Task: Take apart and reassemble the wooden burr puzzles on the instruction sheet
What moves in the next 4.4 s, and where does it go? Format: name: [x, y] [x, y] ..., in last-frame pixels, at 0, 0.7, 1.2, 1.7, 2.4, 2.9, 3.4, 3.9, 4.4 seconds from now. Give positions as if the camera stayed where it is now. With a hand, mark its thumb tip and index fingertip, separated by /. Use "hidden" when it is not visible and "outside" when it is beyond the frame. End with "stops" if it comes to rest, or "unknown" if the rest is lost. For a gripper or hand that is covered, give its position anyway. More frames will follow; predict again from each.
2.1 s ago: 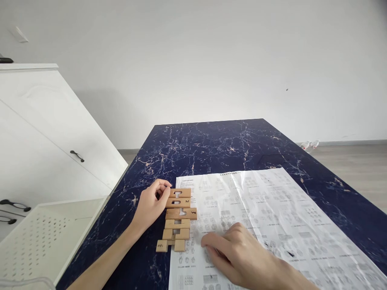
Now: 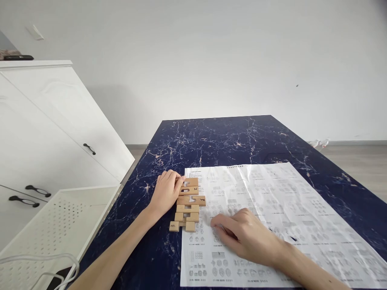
wooden puzzle slat with oval slot, marked 2: [188, 191] [188, 191] [188, 191] [190, 189] [190, 189] [198, 200] [206, 211] [210, 200] [212, 195]
wooden puzzle slat with T-shaped notch: [189, 182] [189, 182] [190, 180] [190, 178] [191, 175] [197, 179] [201, 182] stops
left hand: [183, 178]/[180, 185] [184, 179]/[181, 186] [184, 179]/[181, 187] [183, 178]/[180, 187] [183, 175]/[179, 186] [185, 180]/[184, 192] [190, 181]/[187, 195] [190, 183]/[188, 191] [190, 185]/[188, 193]
right hand: [220, 226]/[216, 234] [220, 226]/[215, 232] [220, 223]/[215, 230] [221, 223]/[217, 231] [221, 221]/[218, 231] [216, 223]/[212, 221] [217, 215]/[232, 225] [220, 202]/[230, 217] [222, 195]/[233, 214]

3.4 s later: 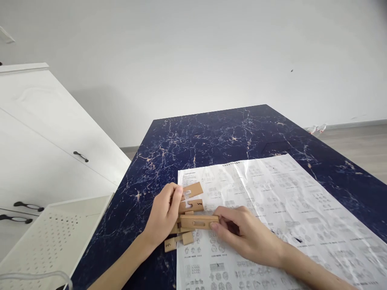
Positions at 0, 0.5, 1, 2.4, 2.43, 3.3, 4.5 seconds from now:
wooden puzzle slat with oval slot, marked 2: [199, 222] [203, 209] [205, 204] [206, 204] [206, 204] [209, 198] [216, 182]
notched wooden puzzle slat, marked 1: [190, 206] [190, 206] hidden hidden hidden [169, 203] [188, 184]
left hand: [181, 188]/[180, 203] [182, 189]/[181, 198] [182, 191]/[182, 199] [181, 192]/[181, 203] [181, 192]/[181, 203] [163, 173]/[166, 198] [186, 191]/[193, 178]
right hand: [212, 224]/[230, 235] [215, 210]/[228, 226] [217, 202]/[231, 222] [217, 202]/[231, 223] [217, 202]/[231, 223] [223, 196]/[237, 219] [229, 187]/[218, 203]

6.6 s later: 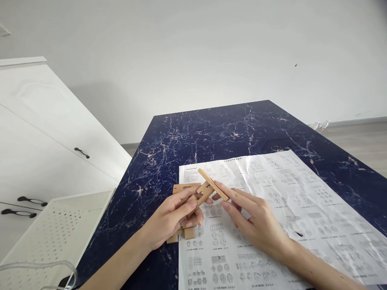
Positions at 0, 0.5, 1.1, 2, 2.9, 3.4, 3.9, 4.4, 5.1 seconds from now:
wooden puzzle slat with oval slot, marked 2: [213, 184] [213, 186] [211, 190] [208, 193] [213, 186] [213, 190] [206, 203] [206, 202] [204, 204]
notched wooden puzzle slat, marked 1: [200, 196] [201, 197] [202, 197] [201, 200] [209, 198] stops
left hand: [199, 200]/[209, 189] [198, 201]/[209, 190] [198, 202]/[210, 190] [200, 203]/[209, 201] [205, 208]/[214, 206] [206, 208]/[214, 220] [208, 209]/[213, 221] [207, 211]/[211, 213] [205, 211]/[208, 209]
right hand: [225, 203]/[213, 180] [225, 204]/[213, 183] [222, 212]/[211, 185] [222, 213]/[207, 189] [230, 202]/[218, 183] [231, 204]/[217, 190] [224, 214]/[207, 201] [225, 213]/[211, 203] [225, 217]/[209, 205]

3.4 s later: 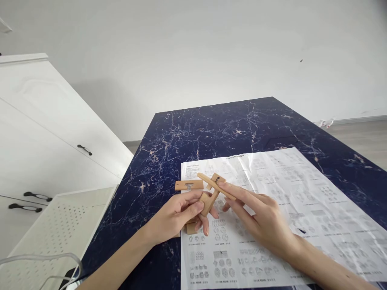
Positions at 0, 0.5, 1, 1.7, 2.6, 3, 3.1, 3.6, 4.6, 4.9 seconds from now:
wooden puzzle slat with oval slot, marked 2: [215, 186] [208, 198] [208, 197] [206, 200] [206, 200] [204, 196] [197, 187] [177, 171] [186, 176] [187, 177]
notched wooden puzzle slat, marked 1: [212, 195] [209, 192] [211, 191] [211, 193] [211, 192] [206, 187] [198, 179] [178, 167] [189, 169] [191, 170]
wooden puzzle slat with T-shaped notch: [189, 184] [189, 184] [189, 184] [189, 184] [189, 184] [189, 184] [189, 184] [189, 184] [205, 199] [205, 200]
left hand: [208, 203]/[215, 215] [210, 204]/[215, 217] [209, 206]/[213, 208] [207, 206]/[210, 205] [206, 202]/[211, 197] [201, 196]/[206, 196] [194, 189]/[199, 191] [178, 174]/[182, 180] [184, 177]/[188, 185] [185, 178]/[190, 186]
right hand: [233, 200]/[219, 185] [226, 210]/[209, 196] [227, 209]/[214, 198] [227, 212]/[211, 200] [226, 213]/[211, 199] [227, 211]/[216, 190] [228, 209]/[217, 189] [224, 207]/[212, 203] [222, 203]/[213, 198] [222, 206]/[213, 197]

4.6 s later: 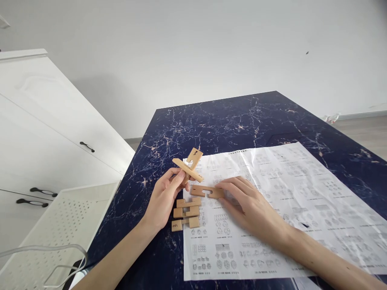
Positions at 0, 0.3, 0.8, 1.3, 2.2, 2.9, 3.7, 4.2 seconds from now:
wooden puzzle slat with oval slot, marked 2: [187, 170] [189, 171] [189, 172] [192, 188] [198, 199] [208, 209] [212, 218] [214, 222]
notched wooden puzzle slat, marked 1: [190, 164] [193, 164] [194, 165] [202, 183] [197, 214] [206, 223] [213, 233] [214, 241]
wooden puzzle slat with T-shaped notch: [207, 192] [207, 193] [209, 194] [248, 185] [239, 189] [239, 205] [235, 218] [229, 225]
left hand: [186, 171]/[189, 179] [186, 172]/[191, 180] [186, 172]/[191, 179] [187, 180]/[189, 192] [194, 184]/[192, 200] [206, 193]/[204, 206] [216, 200]/[213, 215] [217, 205]/[213, 218]
right hand: [224, 197]/[214, 192] [224, 200]/[215, 191] [225, 195]/[218, 195] [250, 168]/[241, 180] [237, 179]/[243, 203] [237, 201]/[225, 211] [236, 221]/[220, 212] [229, 219]/[220, 211]

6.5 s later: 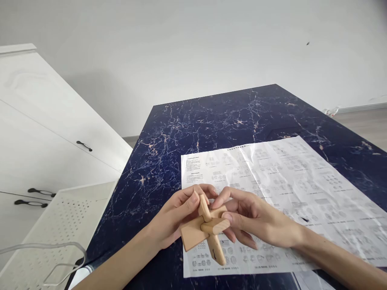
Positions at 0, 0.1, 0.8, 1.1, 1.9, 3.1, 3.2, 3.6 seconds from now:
wooden puzzle slat with oval slot, marked 2: [213, 226] [214, 223] [268, 146] [291, 137] [314, 131] stops
notched wooden puzzle slat, marked 1: [211, 235] [213, 234] [270, 148] [296, 138] [319, 130] stops
wooden puzzle slat with T-shaped notch: [200, 229] [201, 228] [267, 146] [293, 137] [316, 132] stops
bunch of three notched wooden puzzle blocks: [179, 200] [179, 200] [179, 200] [179, 200] [194, 209] [205, 226] [206, 227] [204, 213]
left hand: [199, 195]/[216, 200] [199, 192]/[215, 199] [201, 194]/[207, 195] [201, 193]/[204, 189] [192, 178]/[201, 185] [216, 259]/[228, 206] [216, 278]/[229, 204] [221, 238]/[221, 194]
right hand: [222, 217]/[216, 216] [223, 214]/[216, 214] [279, 142]/[279, 147] [300, 132]/[305, 137] [285, 139]/[286, 134] [231, 189]/[227, 192] stops

